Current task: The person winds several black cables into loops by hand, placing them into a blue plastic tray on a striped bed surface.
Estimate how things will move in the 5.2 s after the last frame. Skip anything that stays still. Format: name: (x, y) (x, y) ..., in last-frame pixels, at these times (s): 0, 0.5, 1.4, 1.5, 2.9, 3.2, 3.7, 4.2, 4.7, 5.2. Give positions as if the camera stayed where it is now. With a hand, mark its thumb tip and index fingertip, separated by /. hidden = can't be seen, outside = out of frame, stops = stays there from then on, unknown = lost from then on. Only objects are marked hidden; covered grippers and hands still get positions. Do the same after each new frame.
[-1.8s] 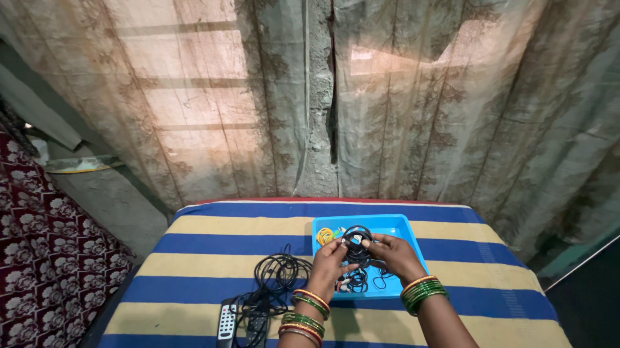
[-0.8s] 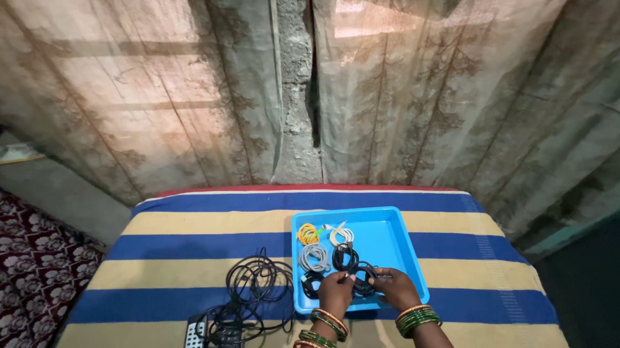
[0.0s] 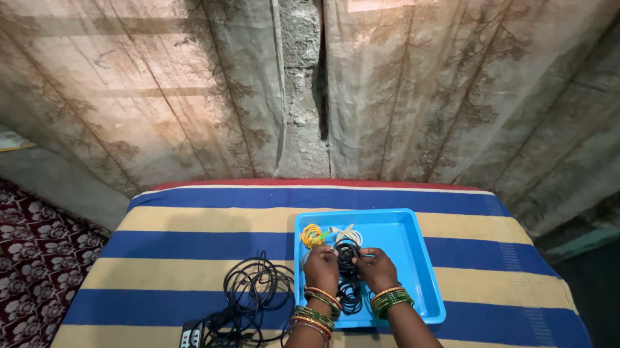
coiled black cable: (347, 256) (348, 250) (337, 270) stops
long thick black cable: (252, 293) (252, 293) (252, 293) (252, 293) (252, 293) (252, 293) (252, 293) (235, 329) outside outside
left hand: (334, 252)/(328, 252) (340, 253)/(332, 247) (322, 264)/(320, 255) (332, 272)/(334, 265) (242, 347)/(248, 337) (204, 347)/(207, 338) outside outside/(203, 344) (164, 342)/(161, 330) (80, 311)/(84, 294)
right hand: (353, 260)/(362, 254) (355, 257)/(364, 251) (378, 266)/(370, 254) (389, 270)/(382, 260) (276, 339)/(273, 330) outside outside outside/(224, 345) (189, 337)/(199, 322) outside/(243, 347)

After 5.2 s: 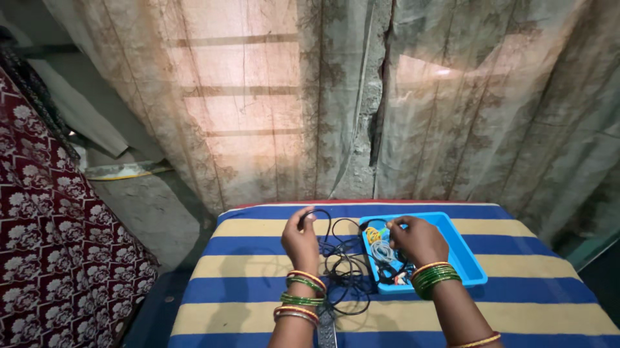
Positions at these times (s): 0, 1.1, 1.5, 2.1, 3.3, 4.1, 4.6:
long thick black cable: (344, 259) (365, 263) (364, 266) (377, 186) (378, 208) (375, 217) (377, 207)
thin black cable: hidden hidden hidden (352, 263) (352, 263) (333, 244) (322, 240)
left hand: (311, 214)/(310, 208) (366, 223)/(369, 219) (382, 203)/(383, 200) (338, 212)/(341, 214) (351, 222)/(354, 221) (306, 224)/(314, 223) (299, 218)/(305, 213)
right hand: (387, 223)/(391, 230) (410, 189)/(405, 201) (388, 205)/(383, 202) (453, 177)/(441, 182) (426, 193)/(408, 203) (434, 204)/(428, 210) (429, 207)/(419, 214)

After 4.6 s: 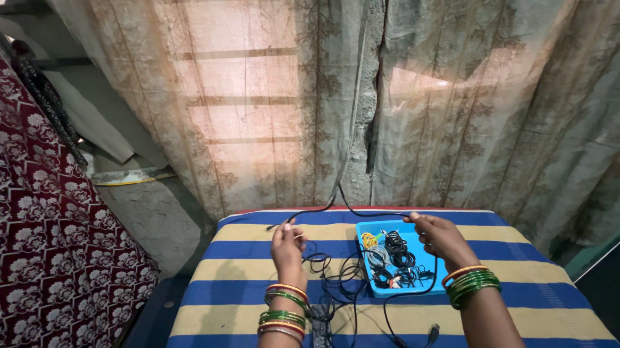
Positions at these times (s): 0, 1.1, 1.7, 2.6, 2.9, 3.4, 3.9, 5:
long thick black cable: (363, 215) (427, 241) (397, 227) (432, 230) (441, 243) (396, 261) (411, 258) (401, 290)
left hand: (288, 225)/(294, 220) (374, 273)/(363, 245) (381, 240)/(387, 240) (369, 271)/(366, 267) (359, 271)/(353, 272) (387, 260)/(378, 255) (357, 241)/(354, 243) (333, 236)/(340, 236)
right hand: (413, 215)/(405, 222) (446, 186)/(436, 192) (404, 224)/(401, 223) (451, 206)/(451, 197) (462, 214)/(456, 207) (388, 264)/(384, 253) (410, 247)/(408, 243) (401, 280)/(401, 269)

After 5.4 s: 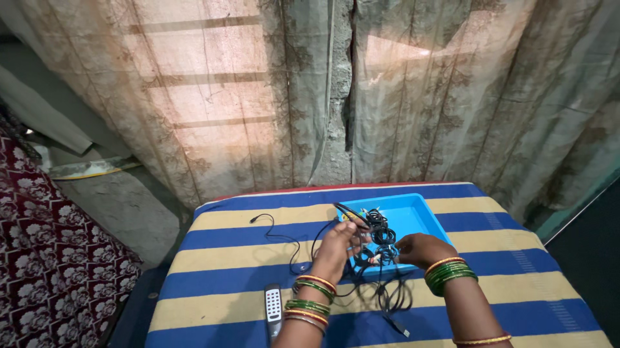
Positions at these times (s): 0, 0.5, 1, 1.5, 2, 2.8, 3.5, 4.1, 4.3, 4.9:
long thick black cable: (376, 271) (383, 291) (377, 304) (374, 314) (381, 314) (383, 305) (375, 305) (379, 299) stops
left hand: (351, 224)/(362, 227) (389, 253)/(391, 249) (328, 211)/(336, 212) (366, 240)/(372, 232) (339, 229)/(349, 229) (356, 189)/(368, 201) (337, 192)/(338, 199) (351, 178)/(350, 177) (338, 180)/(338, 178) (341, 191)/(345, 190)
right hand: (398, 260)/(399, 247) (382, 231)/(373, 227) (389, 259)/(381, 252) (377, 211)/(363, 224) (370, 227)/(360, 239) (393, 203)/(389, 197) (389, 189)/(385, 192) (380, 196)/(379, 193) (382, 192)/(381, 187) (383, 180)/(376, 180)

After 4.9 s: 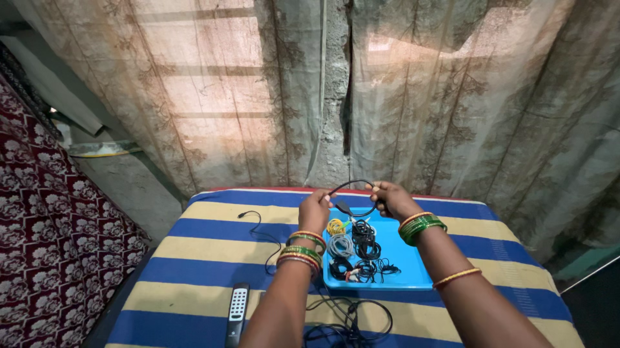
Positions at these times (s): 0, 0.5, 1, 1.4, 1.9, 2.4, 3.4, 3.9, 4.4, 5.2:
long thick black cable: (351, 314) (350, 310) (355, 311) (360, 310) (362, 311) (361, 308) (375, 216) (383, 211) (375, 209) (371, 210)
left hand: (327, 196)/(332, 194) (341, 210)/(339, 199) (340, 206)/(341, 209) (342, 211)/(340, 197) (363, 217)/(362, 215) (359, 202)/(358, 203) (379, 211)/(372, 214) (386, 216)/(376, 217) (365, 210)/(358, 207) (366, 208)/(364, 203)
right hand: (374, 189)/(368, 188) (373, 209)/(368, 205) (365, 214)/(359, 215) (369, 213)/(363, 208) (375, 207)/(369, 204) (367, 206)/(368, 201) (390, 198)/(386, 191) (402, 193)/(398, 185) (396, 201)/(388, 197) (375, 208)/(374, 203)

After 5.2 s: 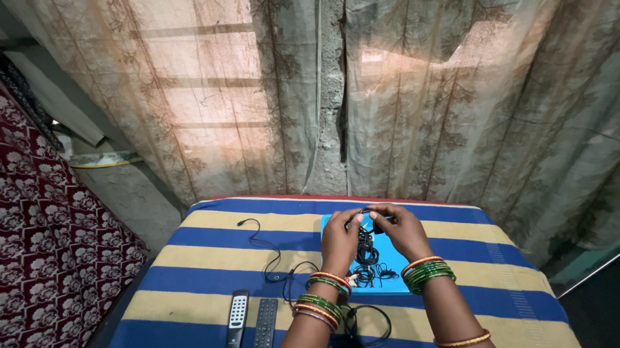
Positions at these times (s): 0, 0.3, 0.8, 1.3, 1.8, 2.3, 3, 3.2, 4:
left hand: (361, 216)/(359, 210) (361, 215)/(360, 210) (364, 217)/(359, 216) (367, 220)/(360, 219) (363, 216)/(355, 217) (359, 216)/(357, 216) (356, 209)/(372, 213) (356, 209)/(372, 213) (345, 215)/(355, 225)
right hand: (371, 216)/(369, 210) (369, 220)/(371, 216) (373, 222)/(376, 219) (372, 226)/(375, 215) (368, 221)/(373, 215) (373, 220)/(376, 215) (379, 208)/(375, 212) (378, 209)/(373, 212) (367, 223)/(362, 228)

